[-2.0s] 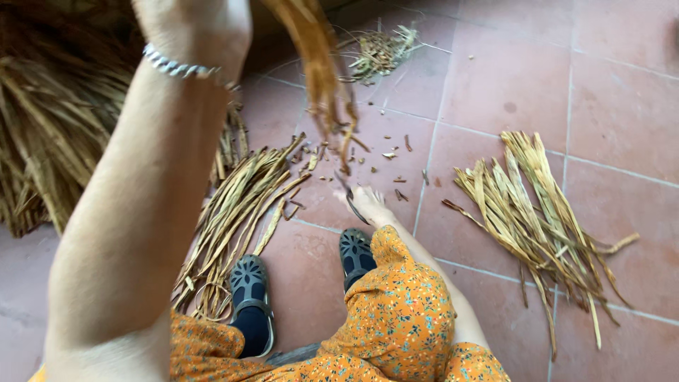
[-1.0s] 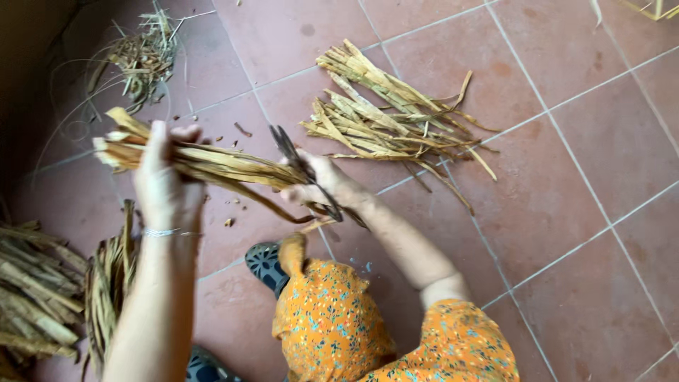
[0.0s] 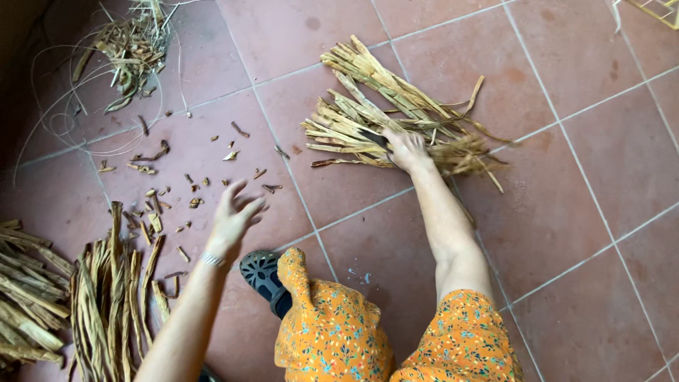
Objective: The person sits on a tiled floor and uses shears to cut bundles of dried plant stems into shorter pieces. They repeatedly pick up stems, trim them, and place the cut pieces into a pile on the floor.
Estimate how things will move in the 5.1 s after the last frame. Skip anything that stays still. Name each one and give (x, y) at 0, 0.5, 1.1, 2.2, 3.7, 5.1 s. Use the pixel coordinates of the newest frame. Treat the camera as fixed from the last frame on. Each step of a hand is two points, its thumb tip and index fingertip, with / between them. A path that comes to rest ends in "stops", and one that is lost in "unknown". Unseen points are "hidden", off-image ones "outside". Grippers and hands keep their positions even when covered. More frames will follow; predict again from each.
dark metal shears: (382, 141) (401, 129) (337, 80) (250, 171) (111, 272) (173, 188)
thick bundle of dried stems: (414, 152) (329, 142) stops
loose pile of long dried stems: (111, 308) (111, 308) (39, 349) (110, 310) outside (111, 380)
left hand: (258, 202)/(244, 183) (124, 256)/(118, 245) (142, 316)/(61, 342) (185, 308)/(140, 311) outside (101, 360)/(102, 349)
right hand: (380, 155)/(381, 134) (381, 123)/(397, 118) (323, 92)/(327, 76) (245, 191)/(236, 164) (103, 296)/(109, 278) (151, 191)/(158, 174)

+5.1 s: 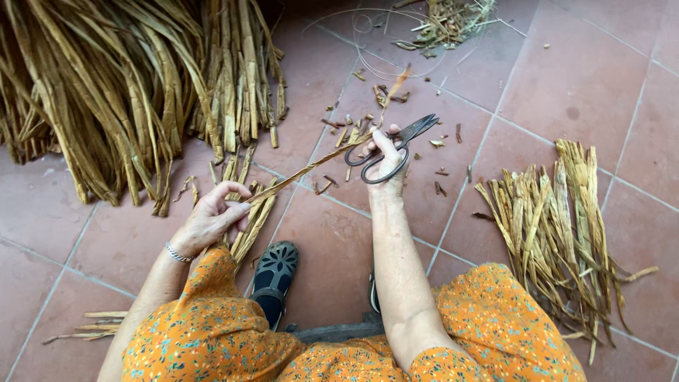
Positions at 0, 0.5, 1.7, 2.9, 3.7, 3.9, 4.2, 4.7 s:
dark metal shears: (390, 145) (409, 143) (315, 161) (383, 142) (341, 178) (330, 186) (342, 175) (337, 171)
thin bunch of dried stems: (313, 167) (329, 167) (263, 152) (199, 172) (215, 183) (215, 179) (181, 183) (229, 219)
left hand: (248, 206)/(251, 199) (247, 199)/(263, 200) (263, 152)/(265, 154) (206, 161)/(204, 162) (229, 173)/(220, 174) (227, 165)/(226, 168) (174, 154)/(179, 155) (254, 209)/(248, 202)
right hand: (378, 134)/(392, 127) (393, 130)/(411, 129) (309, 150)/(297, 153) (404, 121)/(370, 133) (330, 162)/(327, 175) (319, 173)/(317, 183) (333, 161)/(329, 170) (329, 163)/(325, 166)

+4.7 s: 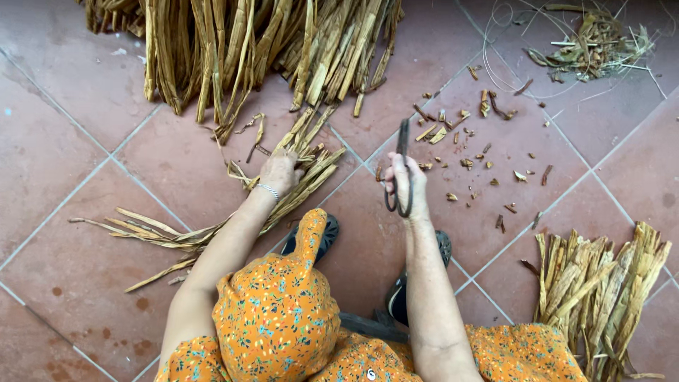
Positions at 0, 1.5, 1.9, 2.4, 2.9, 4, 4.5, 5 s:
dark metal shears: (401, 168) (374, 170) (369, 178) (379, 176) (436, 172) (415, 180) (387, 174) (419, 181)
thin bunch of dried stems: (271, 170) (315, 171) (317, 165) (317, 165) (130, 153) (268, 165) (301, 165) (340, 134)
left hand: (299, 169)/(295, 160) (344, 153)/(347, 154) (343, 147)/(343, 147) (341, 147)/(343, 147) (98, 124)/(105, 124) (330, 131)/(321, 124) (355, 147)/(355, 140) (380, 138)/(377, 131)
right hand: (397, 158)/(389, 156) (369, 164)/(361, 151) (359, 172)/(358, 150) (383, 161)/(368, 160) (465, 158)/(428, 155) (425, 166)/(404, 167) (379, 167)/(381, 142) (410, 170)/(411, 150)

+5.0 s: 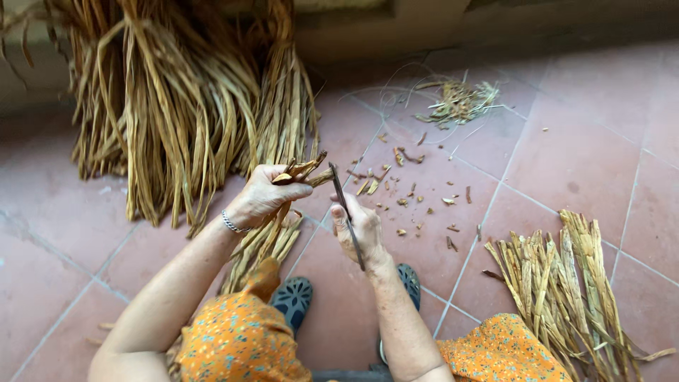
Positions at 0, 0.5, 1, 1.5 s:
dark metal shears: (346, 214) (369, 209) (398, 198) (380, 202)
thin bunch of dried stems: (278, 196) (285, 188) (288, 171) (255, 104)
left hand: (308, 192)/(306, 188) (327, 182)/(322, 184) (325, 160)/(322, 153) (275, 44)/(280, 56)
right hand: (334, 206)/(335, 195) (349, 209)/(364, 178) (399, 187)/(377, 183) (382, 184)/(358, 182)

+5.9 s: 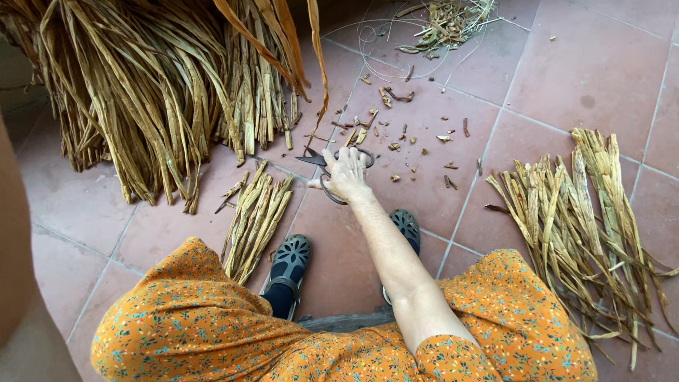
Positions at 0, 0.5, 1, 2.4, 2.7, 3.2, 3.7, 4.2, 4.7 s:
dark metal shears: (331, 168) (341, 172) (410, 31) (527, 227) (524, 240) (626, 200) (383, 148) (335, 191) (358, 170)
thin bunch of dried stems: hidden hidden outside (574, 282) (555, 252) stops
right hand: (310, 187)/(325, 153) (326, 162)/(337, 172) (375, 33)/outside (528, 236)/(540, 225) (506, 239)/(531, 233) (606, 186)/(609, 182) (364, 164)/(370, 146) (322, 182)/(326, 191) (347, 157)/(347, 162)

